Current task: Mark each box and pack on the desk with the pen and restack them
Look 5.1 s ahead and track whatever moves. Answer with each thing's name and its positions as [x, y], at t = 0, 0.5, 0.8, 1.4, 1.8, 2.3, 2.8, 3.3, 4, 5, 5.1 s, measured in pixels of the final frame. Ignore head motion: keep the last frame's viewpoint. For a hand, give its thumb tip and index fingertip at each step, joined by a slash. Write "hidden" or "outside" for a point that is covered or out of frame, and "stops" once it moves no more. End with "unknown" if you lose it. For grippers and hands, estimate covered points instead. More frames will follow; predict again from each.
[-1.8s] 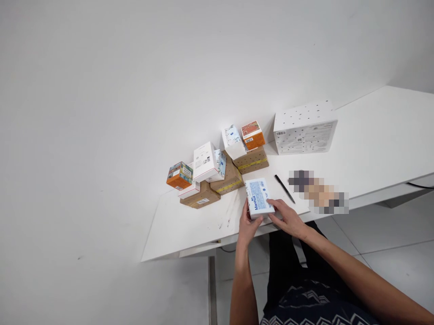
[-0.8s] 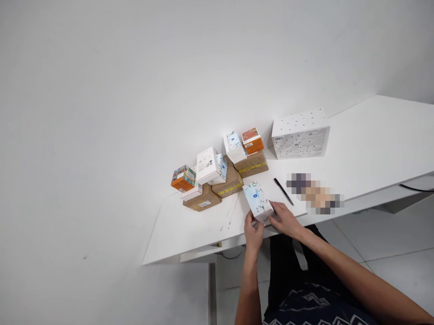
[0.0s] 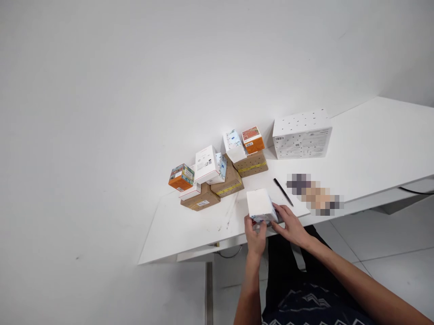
white and blue floral tissue pack: [261, 207] [261, 211] [258, 200] [259, 201] [257, 205] [253, 204] [252, 202] [250, 196] [247, 197] [251, 200] [252, 199]
black pen: [283, 191] [283, 191] [283, 191] [283, 191] [283, 191] [283, 191] [276, 190] [265, 177] [249, 185] [268, 185] [268, 189]
left hand: [264, 221]/[258, 216] [262, 222]/[254, 210] [260, 222]/[251, 208] [262, 220]/[253, 210] [257, 219]/[249, 209] [254, 215]/[243, 204] [257, 216]/[250, 204] [262, 213]/[256, 199] stops
right hand: [273, 221]/[271, 203] [273, 217]/[269, 203] [271, 219]/[268, 203] [271, 220]/[268, 206] [269, 214]/[264, 204] [270, 199]/[266, 198] [281, 196]/[285, 198] [258, 181]/[255, 180] [244, 188]/[247, 192] [270, 188]/[272, 189] [273, 194]/[274, 192]

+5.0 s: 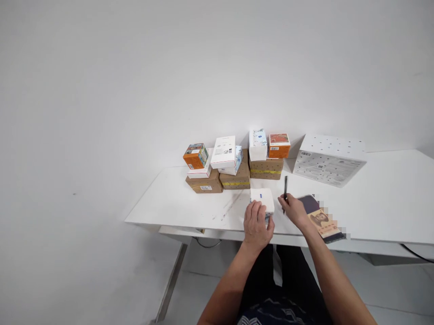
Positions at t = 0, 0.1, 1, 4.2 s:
smartphone with illustrated case: [323, 219] [323, 219] [316, 212] [289, 214]
right hand: [280, 197]/[281, 199] [279, 204]/[281, 202] [308, 214]/[314, 207] [298, 202]/[277, 199]

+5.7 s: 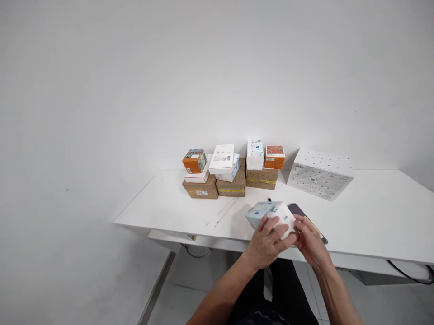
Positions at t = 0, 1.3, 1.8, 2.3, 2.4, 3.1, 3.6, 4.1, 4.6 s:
white and blue floral tissue pack: [270, 218] [344, 157] [336, 149] stops
orange box with colorful sides: [275, 157] [275, 157] [275, 157] [275, 157] [275, 157] [286, 168] [259, 224] [254, 214] [253, 213]
large white speckled box: [320, 174] [320, 174] [314, 171] [311, 169] stops
left hand: [281, 239]/[292, 236] [260, 227]/[262, 215] [260, 226]/[261, 215] [260, 227]/[262, 216] [261, 227]/[262, 216] [260, 228]/[262, 217] [243, 219]/[244, 211] [248, 218]/[244, 207] [251, 215]/[248, 205]
right hand: [292, 219]/[290, 216] [356, 155]/[362, 159] unknown

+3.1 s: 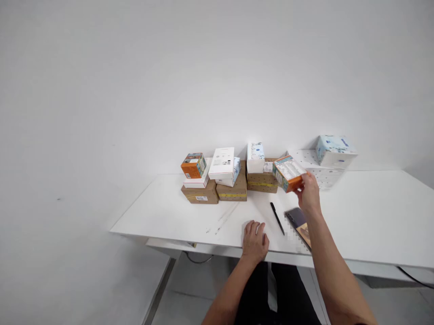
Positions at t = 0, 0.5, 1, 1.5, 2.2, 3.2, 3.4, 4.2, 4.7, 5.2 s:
orange box with colorful sides: [289, 172] [263, 232] [257, 221] [256, 220] [262, 218] stops
left hand: [264, 235]/[265, 224] [246, 226]/[246, 218] [250, 225]/[247, 213] [254, 221]/[250, 211] [252, 219]/[250, 211] [249, 221]/[243, 211] [249, 221]/[242, 210] [251, 222]/[245, 210] stops
right hand: [303, 174]/[298, 171] [284, 228]/[277, 227] [275, 229]/[269, 220] [268, 234]/[266, 221] [275, 229]/[275, 216] [269, 227]/[272, 214] [271, 227]/[270, 215] [277, 226]/[269, 219] [280, 225]/[271, 223] [274, 226]/[269, 217]

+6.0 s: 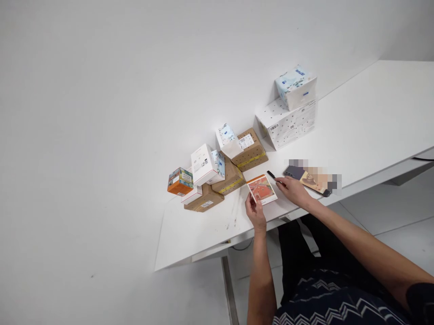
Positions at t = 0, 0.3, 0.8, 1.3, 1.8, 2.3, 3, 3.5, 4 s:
black pen: [275, 178] [274, 180] [289, 176] [284, 172] [270, 178] [263, 180] [275, 174] [272, 184] [272, 185]
left hand: [258, 201]/[251, 193] [256, 199]/[251, 192] [256, 201]/[256, 197] [268, 202]/[264, 192] stops
right hand: [277, 184]/[274, 181] [280, 186]/[280, 186] [284, 177]/[286, 176] [271, 178]/[272, 180] [265, 183]/[263, 187] [264, 184]/[263, 188] [277, 179]/[278, 184] [282, 191]/[284, 188] [296, 181]/[301, 168]

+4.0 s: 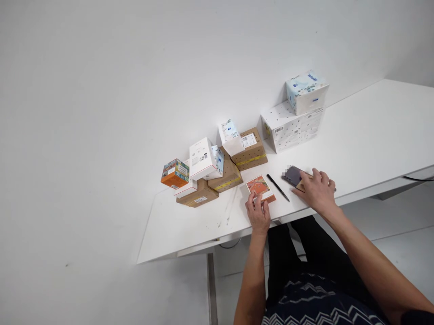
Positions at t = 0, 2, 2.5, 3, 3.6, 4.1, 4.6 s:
orange box with colorful sides: [261, 190] hidden hidden hidden [261, 192] [259, 191] [262, 179]
smartphone with illustrated case: [307, 182] [267, 206] [267, 206] [274, 202] [314, 180] [317, 185] [317, 185]
right hand: [294, 186]/[301, 174] [270, 194]/[254, 203] [269, 194]/[255, 199] [274, 190]/[259, 196] [303, 184]/[308, 173] [264, 204]/[266, 185] [263, 193]/[264, 174]

